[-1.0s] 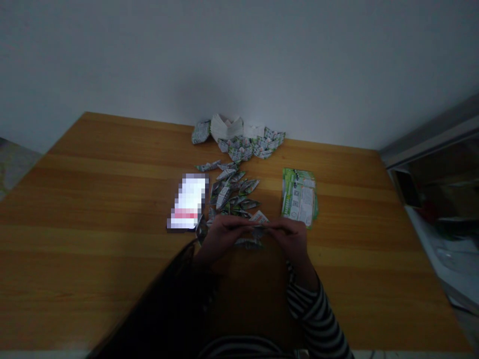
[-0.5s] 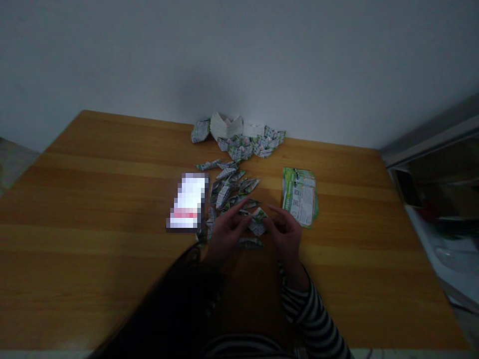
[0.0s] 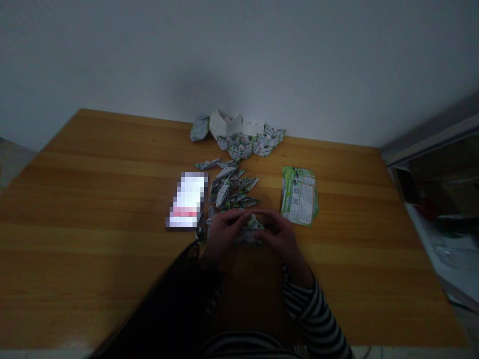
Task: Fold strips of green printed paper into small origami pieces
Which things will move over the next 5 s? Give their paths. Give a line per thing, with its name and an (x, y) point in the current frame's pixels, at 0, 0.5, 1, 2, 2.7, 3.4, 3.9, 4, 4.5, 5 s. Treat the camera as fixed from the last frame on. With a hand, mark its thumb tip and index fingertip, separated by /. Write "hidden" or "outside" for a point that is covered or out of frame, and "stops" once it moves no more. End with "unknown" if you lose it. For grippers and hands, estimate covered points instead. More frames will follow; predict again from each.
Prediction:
folded green and white printed paper: (254, 223) (250, 224) (249, 225) (257, 224) (259, 222) (249, 224) (260, 216) stops
left hand: (253, 216)/(255, 212) (250, 218)/(248, 219) (249, 217)/(246, 220) (255, 219)/(250, 237) (255, 218)/(256, 218) (249, 214)/(249, 205) (257, 226)/(257, 220) (256, 224)/(258, 220) (257, 218)/(248, 222) (254, 213)/(252, 219)
right hand: (253, 234)/(255, 214) (255, 230)/(256, 224) (256, 225)/(259, 213) (264, 222)/(267, 207) (264, 221)/(269, 205) (259, 228)/(253, 216) (267, 221)/(267, 221) (267, 220)/(268, 220) (267, 218)/(270, 222) (263, 218)/(267, 225)

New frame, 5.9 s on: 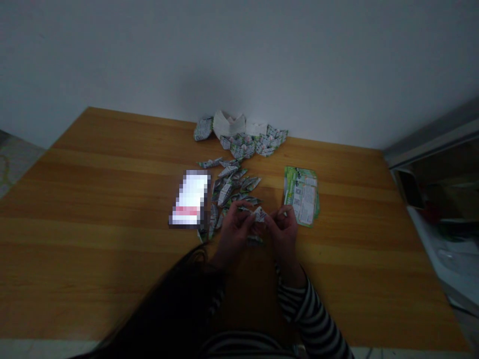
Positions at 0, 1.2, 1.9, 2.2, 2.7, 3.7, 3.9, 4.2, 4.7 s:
left hand: (258, 216)/(251, 208) (256, 216)/(248, 221) (254, 215)/(254, 216) (255, 215)/(254, 214) (257, 216)/(251, 208) (257, 221)/(262, 211) (263, 225)/(272, 217) (261, 225)/(270, 222) (258, 224)/(268, 209)
right hand: (266, 216)/(279, 216) (262, 219)/(262, 205) (261, 218)/(263, 219) (262, 216)/(268, 217) (264, 218)/(268, 216) (267, 216)/(270, 214) (270, 214)/(270, 210) (263, 218)/(260, 208) (261, 221)/(261, 201)

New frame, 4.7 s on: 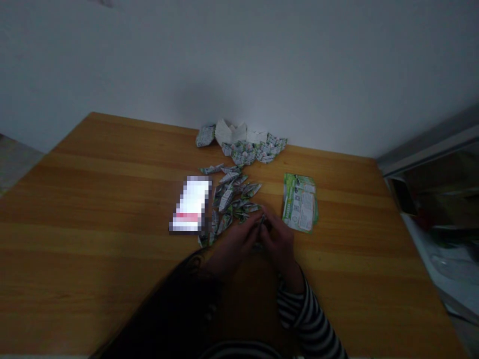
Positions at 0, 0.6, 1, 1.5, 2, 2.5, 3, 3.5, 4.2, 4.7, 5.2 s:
folded green and white printed paper: (263, 221) (254, 221) (258, 219) (254, 221) (258, 223) (257, 224) (259, 227) (261, 226) (254, 236) (254, 237) (254, 240)
left hand: (259, 230)/(268, 215) (252, 224)/(260, 218) (256, 224)/(260, 211) (252, 219)/(255, 217) (254, 223)/(259, 221) (254, 222)/(260, 222) (254, 221)/(258, 225) (245, 219)/(251, 224) (255, 233)/(257, 230) (249, 233)/(252, 236) (250, 238)/(257, 232)
right hand: (262, 227)/(262, 208) (259, 229)/(256, 214) (267, 227)/(263, 226) (252, 229)/(259, 214) (256, 226)/(257, 218) (257, 225)/(255, 218) (269, 222)/(266, 219) (270, 229)/(274, 229) (262, 237)/(260, 242) stops

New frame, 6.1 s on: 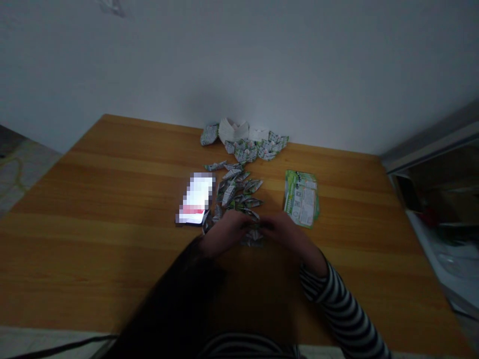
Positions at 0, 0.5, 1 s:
left hand: (252, 228)/(259, 232) (245, 224)/(260, 225) (251, 216)/(259, 217)
right hand: (262, 231)/(254, 231) (260, 222)/(250, 222) (260, 218)/(254, 219)

